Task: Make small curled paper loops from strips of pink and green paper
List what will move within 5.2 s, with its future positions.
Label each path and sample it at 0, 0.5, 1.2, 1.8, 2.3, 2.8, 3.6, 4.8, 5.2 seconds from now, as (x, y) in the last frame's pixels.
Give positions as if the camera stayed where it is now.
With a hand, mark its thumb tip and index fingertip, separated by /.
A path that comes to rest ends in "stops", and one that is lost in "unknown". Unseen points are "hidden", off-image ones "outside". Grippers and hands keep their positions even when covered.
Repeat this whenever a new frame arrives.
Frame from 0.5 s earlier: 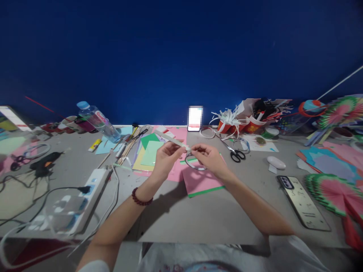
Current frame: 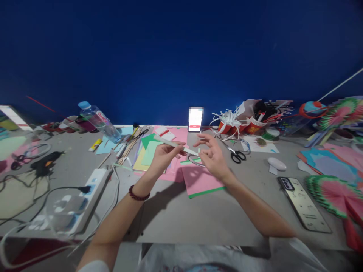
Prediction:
light green paper strip: (170, 143) hidden hidden hidden (178, 164) (175, 170) hidden hidden hidden
thin white tape roll: (196, 158) (196, 171) (197, 161) (193, 153) (189, 150) (186, 147) (190, 150) (189, 147) (189, 147)
black-handled scissors: (235, 154) (235, 154) (235, 154) (235, 154) (239, 157) (221, 160) (215, 166) (212, 165) (213, 164)
left hand: (184, 146)/(186, 145) (187, 161)/(192, 161) (196, 159)/(201, 168) (191, 156)/(199, 159) (182, 149)/(195, 154) (182, 151)/(192, 149) (182, 155)/(195, 157) (184, 154)/(190, 159) (185, 154)/(190, 158)
right hand: (200, 155)/(197, 136) (208, 162)/(204, 141) (213, 140)/(207, 139) (238, 157)/(239, 156) (238, 160)/(237, 161) (233, 173)/(222, 168) (229, 175)/(213, 175) (221, 177)/(211, 171) (214, 176)/(212, 169)

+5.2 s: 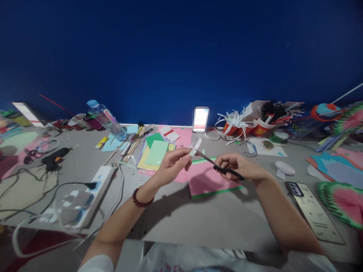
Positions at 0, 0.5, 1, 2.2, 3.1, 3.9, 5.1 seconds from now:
black-handled scissors: (218, 165) (219, 166) (219, 166) (218, 165) (218, 165) (218, 166) (230, 143)
left hand: (191, 155)/(196, 159) (190, 155)/(195, 162) (190, 156)/(193, 163) (191, 155)/(192, 167) (191, 154)/(186, 171) (192, 155)/(187, 170) (190, 151)/(198, 150)
right hand: (220, 178)/(217, 170) (220, 178)/(218, 170) (220, 177)/(218, 171) (218, 176)/(217, 172) (218, 176)/(216, 171) (218, 176)/(217, 173) (228, 145)/(231, 145)

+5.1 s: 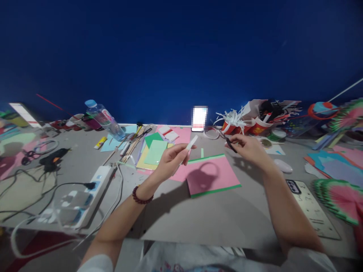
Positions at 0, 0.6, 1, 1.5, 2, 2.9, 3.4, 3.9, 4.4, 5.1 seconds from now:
light green paper strip: hidden (180, 169) (186, 175) (190, 166) (200, 160) (202, 157) (200, 158) (201, 154) (202, 156) (208, 155)
thin white tape roll: (192, 144) (193, 147) (193, 149) (185, 149) (187, 142) (184, 145) stops
black-handled scissors: (228, 141) (228, 148) (226, 146) (231, 148) stops
left hand: (188, 150)/(196, 149) (192, 149)/(197, 149) (196, 153)/(196, 154) (193, 150)/(186, 152) (186, 144)/(190, 149) (198, 156)/(201, 159) (201, 158)/(197, 163) (200, 159)/(198, 164) (199, 162)/(198, 167) (204, 168)/(202, 174)
right hand: (227, 144)/(229, 144) (231, 152)/(232, 152) (223, 145)/(224, 147) (192, 160)/(192, 161) (201, 152)/(202, 156) (205, 149)/(205, 154) (210, 147)/(208, 149) (207, 154)/(204, 155) (208, 154)/(206, 158) (210, 146)/(210, 150)

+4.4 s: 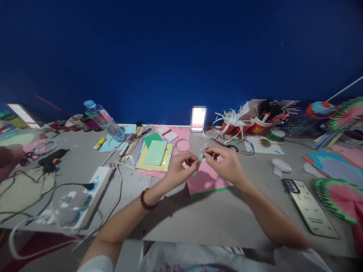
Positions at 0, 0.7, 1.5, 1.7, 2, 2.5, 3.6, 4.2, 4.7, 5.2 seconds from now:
light green paper strip: (201, 156) (206, 155) (199, 146) (187, 138) (184, 138) (184, 145) (186, 149) (188, 140) (185, 139) (183, 140)
left hand: (198, 162)/(197, 167) (203, 168)/(201, 174) (201, 164)/(199, 167) (195, 155)/(193, 158) (195, 156)/(193, 157) (197, 158)/(196, 159) (195, 158)/(196, 162) stops
right hand: (207, 154)/(204, 158) (209, 146)/(208, 150) (210, 144)/(206, 142) (204, 156)/(200, 154) (201, 159)/(195, 158) (202, 159)/(196, 158) (202, 158)/(198, 159) (199, 158)/(198, 155) (200, 156)/(198, 158) (199, 157)/(199, 159)

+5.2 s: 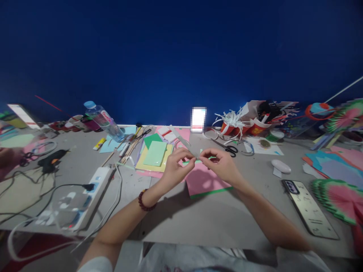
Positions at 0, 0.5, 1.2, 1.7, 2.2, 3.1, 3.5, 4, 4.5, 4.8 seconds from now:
light green paper strip: (183, 141) (184, 146) (186, 150) (200, 161) (207, 175) (200, 163) (200, 163) (201, 160) (206, 160) (198, 156)
white tape backing strip: hidden hidden hidden (203, 156) (212, 137) (228, 118) hidden hidden hidden hidden
left hand: (196, 159)/(195, 163) (195, 158)/(196, 161) (195, 160)/(197, 162) (198, 163)/(197, 167) (205, 183)/(201, 185) (200, 173)/(196, 176) (198, 172)/(195, 176) (198, 178)/(198, 181) (200, 183)/(202, 184) (196, 159)/(196, 162)
right hand: (199, 158)/(199, 159) (201, 158)/(195, 158) (201, 158)/(196, 160) (205, 152)/(202, 155) (223, 137)/(221, 138) (232, 125)/(229, 126) (237, 122)/(234, 123) (205, 134)/(199, 148) (206, 141)/(208, 147) (200, 149)/(201, 154)

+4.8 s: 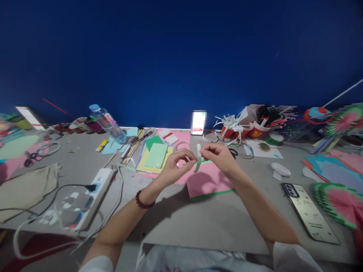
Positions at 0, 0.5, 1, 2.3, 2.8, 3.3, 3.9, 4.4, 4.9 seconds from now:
light green paper strip: (199, 158) (195, 158) (194, 161) (195, 165) (194, 164) (195, 159) (196, 161) (195, 165) (195, 169)
right hand: (200, 151)/(201, 156) (198, 151)/(197, 151) (197, 157)/(192, 159) (199, 159)/(197, 162) (201, 158)/(196, 157) (196, 161)/(196, 149) (200, 156)/(200, 143) (200, 160)/(192, 161) (201, 160)/(194, 161)

